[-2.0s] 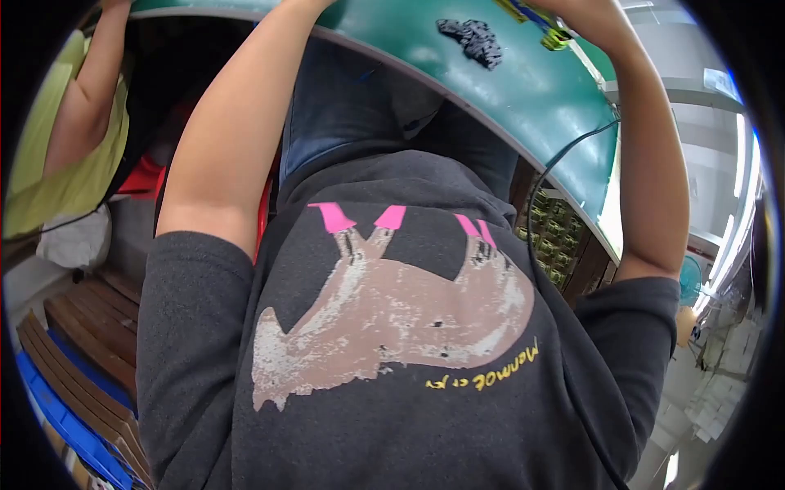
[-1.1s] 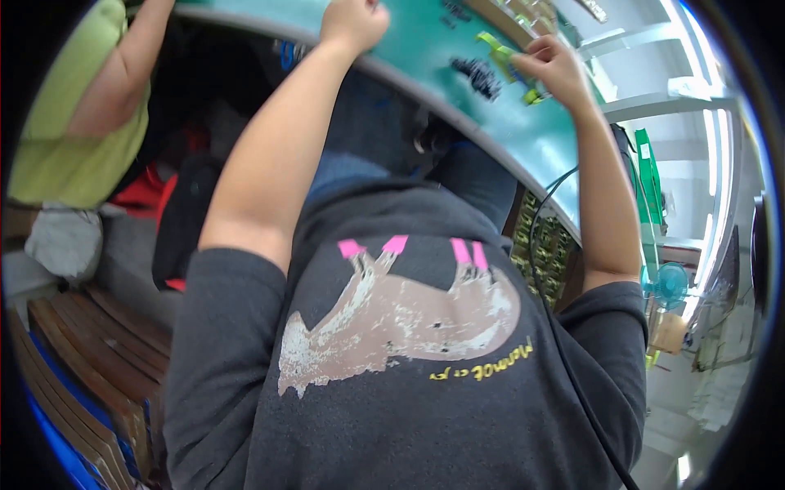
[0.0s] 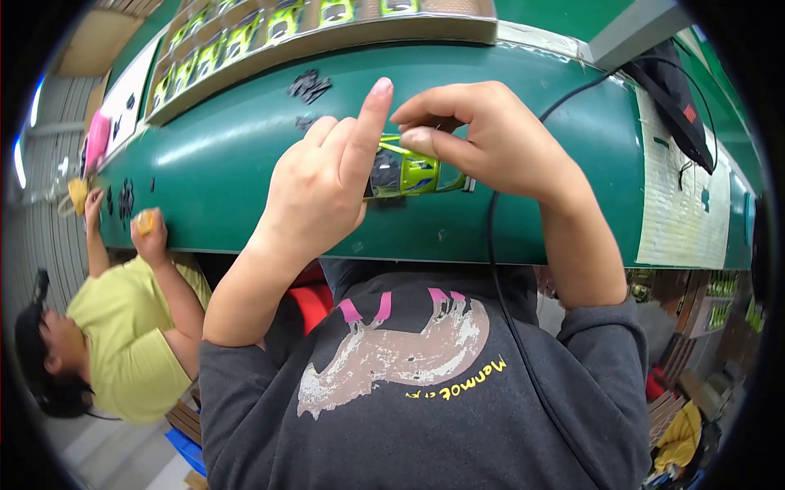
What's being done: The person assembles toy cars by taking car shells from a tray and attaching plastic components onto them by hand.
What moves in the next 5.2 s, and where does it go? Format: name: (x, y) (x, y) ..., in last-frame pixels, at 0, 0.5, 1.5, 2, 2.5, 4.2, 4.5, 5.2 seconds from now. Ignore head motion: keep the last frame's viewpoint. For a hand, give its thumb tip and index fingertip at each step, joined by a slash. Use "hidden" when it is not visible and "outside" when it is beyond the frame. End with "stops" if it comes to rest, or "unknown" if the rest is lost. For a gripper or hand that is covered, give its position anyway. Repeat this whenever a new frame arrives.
lime green toy car shell: (411, 169) (443, 170) (191, 100) (227, 97) (285, 76) (448, 195) (447, 196) (450, 207)
small black plastic door panel: (305, 122) (305, 122) (305, 122) (310, 125) (432, 113) (433, 144) (431, 146) (434, 154)
left hand: (351, 167)/(383, 76) (386, 162)/(435, 103) (215, 115)/(188, 108) (241, 111)/(211, 103) (288, 104)/(260, 87) (423, 192)/(427, 99) (423, 194)/(426, 102) (418, 194)/(438, 111)
right hand: (408, 144)/(403, 121) (469, 91)/(457, 72) (364, 95)/(345, 71) (319, 129)/(329, 111) (428, 99)/(417, 88) (456, 154)/(457, 142) (456, 154)/(457, 142) (454, 160)/(468, 143)

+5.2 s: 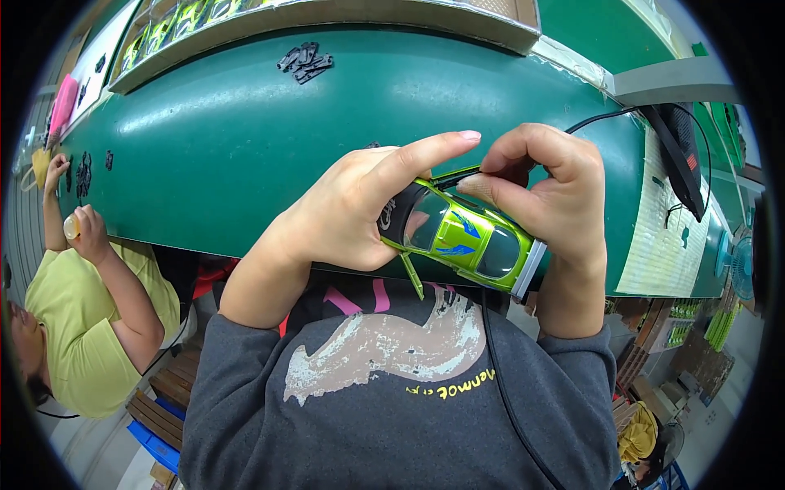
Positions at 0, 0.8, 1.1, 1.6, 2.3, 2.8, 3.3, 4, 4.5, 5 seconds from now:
lime green toy car shell: (460, 236) (463, 265) (461, 260) (463, 249) (459, 249) (460, 250) (458, 246) (434, 314) (423, 350) (370, 218)
small black plastic door panel: (457, 179) (470, 200) (468, 195) (463, 181) (460, 182) (461, 183) (464, 177) (433, 248) (413, 310) (409, 300)
left hand: (421, 212)/(471, 128) (428, 246)/(470, 153) (432, 239)/(474, 152) (433, 230)/(467, 144) (418, 230)/(464, 141) (421, 243)/(465, 149) (412, 229)/(450, 187) (366, 299)/(405, 266) (361, 332)/(397, 307) (353, 278)/(383, 249)
right hand: (469, 181)/(489, 166) (459, 210)/(464, 193) (457, 214)/(453, 189) (450, 199)/(449, 183) (449, 198)/(449, 174) (449, 199)/(449, 175) (447, 195)/(447, 174) (444, 250)/(440, 231) (436, 290)/(428, 283) (444, 286)/(439, 276)

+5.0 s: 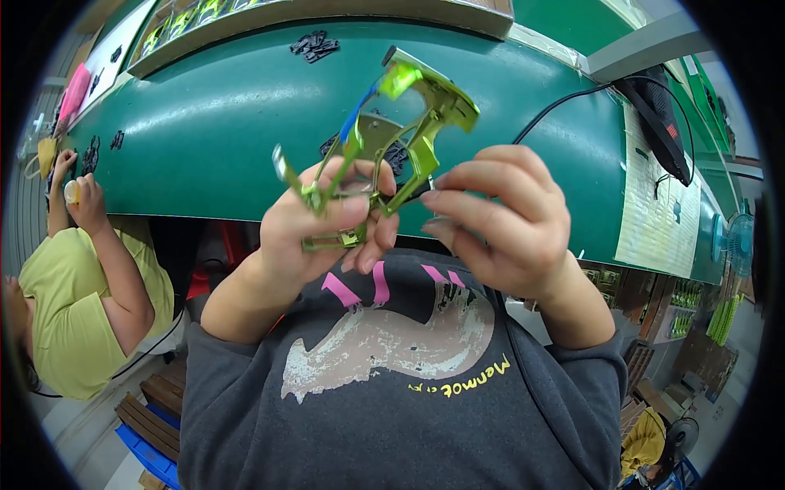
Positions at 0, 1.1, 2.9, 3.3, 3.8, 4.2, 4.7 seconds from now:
lime green toy car shell: (374, 147) (418, 180) (412, 186) (415, 190) (453, 298) (451, 296) (442, 295)
small black plastic door panel: (415, 192) (449, 231) (434, 234) (432, 240) hidden hidden hidden
left hand: (357, 200)/(386, 186) (374, 197)/(441, 199) (380, 197)/(427, 209) (380, 203)/(418, 217) (408, 296)/(435, 258) (414, 272)/(441, 216) (386, 286)/(440, 250)
right hand: (446, 221)/(441, 196) (442, 242)/(439, 222) (445, 242)/(452, 227) (450, 244)/(450, 225) (470, 245)/(463, 206) (459, 248)/(457, 230) (445, 240)/(445, 227)

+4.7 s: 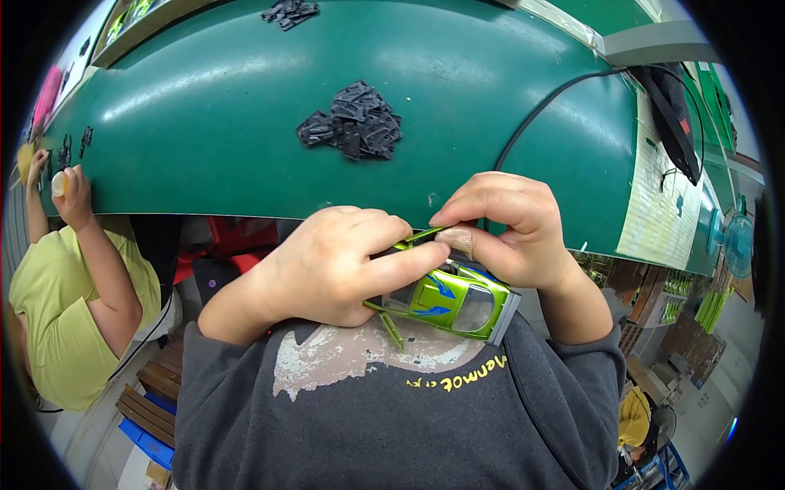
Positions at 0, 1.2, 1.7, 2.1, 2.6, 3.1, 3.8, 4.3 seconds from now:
lime green toy car shell: (438, 298) (327, 88) (334, 88) (341, 88) (383, 104) (403, 117) stops
small black plastic door panel: hidden (464, 85) (457, 104) (437, 94) (396, 158) (392, 173) (385, 184) (421, 185)
left hand: (377, 282)/(436, 249) (309, 123)/(282, 89) (314, 123)/(286, 87) (323, 116)/(295, 83) (335, 135)/(330, 90) (339, 146)/(343, 101) (341, 161)/(351, 103) (383, 187)/(410, 127)
right hand: (442, 237)/(443, 224) (438, 76)/(430, 70) (452, 75)/(440, 72) (445, 89)/(438, 79) (409, 158)/(409, 143) (406, 173)/(402, 157) (393, 187)/(394, 173) (421, 184)/(425, 173)

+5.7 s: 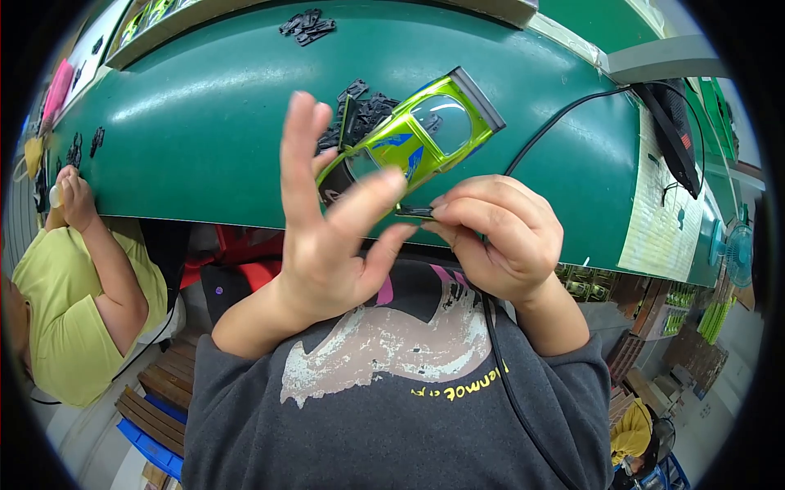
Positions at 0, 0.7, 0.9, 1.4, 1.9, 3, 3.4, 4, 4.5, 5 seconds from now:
lime green toy car shell: (407, 145) (400, 150) (406, 153) (389, 198) outside outside stops
lime green toy car shell: hidden hidden hidden outside outside outside (455, 54) (429, 237) (430, 282) (387, 168)
left hand: (392, 223)/(395, 172) (366, 194)/(363, 129) (370, 197)/(364, 128) (376, 210)/(335, 112) (388, 5)/(383, 16) outside (428, 89)/(372, 3) (370, 212)/(423, 138) (364, 256)/(419, 165) (346, 204)/(354, 146)
right hand: (434, 220)/(445, 210) (416, 230)/(431, 203) (418, 229)/(431, 204) (426, 220)/(390, 153) (507, 54)/(551, 10) (499, 46)/(519, 27) (470, 128)/(471, 56) (445, 211)/(428, 191) (432, 235)/(430, 219) (420, 225)/(406, 196)

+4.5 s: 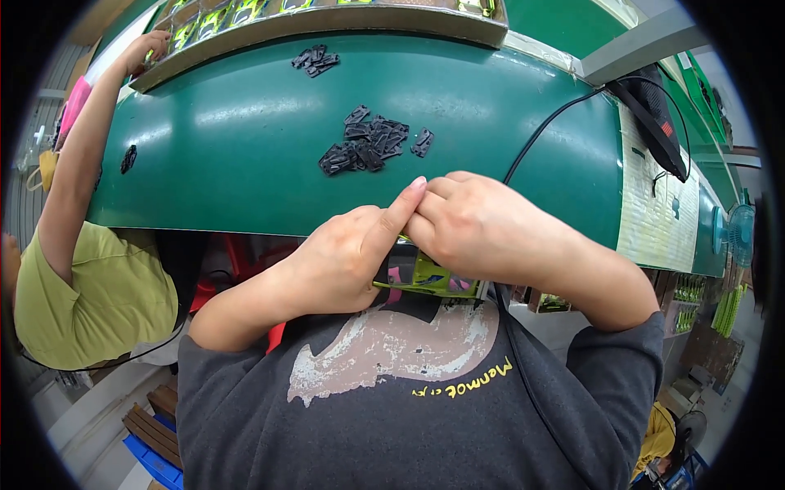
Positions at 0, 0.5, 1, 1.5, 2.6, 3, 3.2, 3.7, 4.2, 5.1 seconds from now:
lime green toy car shell: (429, 274) (386, 176) (348, 162) (329, 151) (402, 162) (401, 165) (401, 167) (396, 161) (404, 160) (360, 172)
small black plastic door panel: (422, 143) (422, 143) (422, 143) (419, 144) (400, 205) (403, 214) (399, 218) (402, 207) (425, 220) (353, 227)
left hand: (370, 260)/(412, 172) (353, 213)/(358, 161) (309, 195)/(312, 153) (310, 190)/(295, 145) (354, 194)/(365, 146) (363, 201)/(365, 146) (365, 203)/(365, 151) (385, 211)/(386, 142) (394, 224)/(398, 206) (325, 208)/(320, 164)
right hand: (430, 235)/(426, 221) (417, 224)/(403, 199) (376, 246)/(372, 217) (429, 145)/(424, 126) (411, 210)/(397, 195) (399, 225)/(398, 203) (396, 224)/(398, 208) (415, 216)/(408, 199) (418, 235)/(432, 213) (372, 246)/(370, 227)

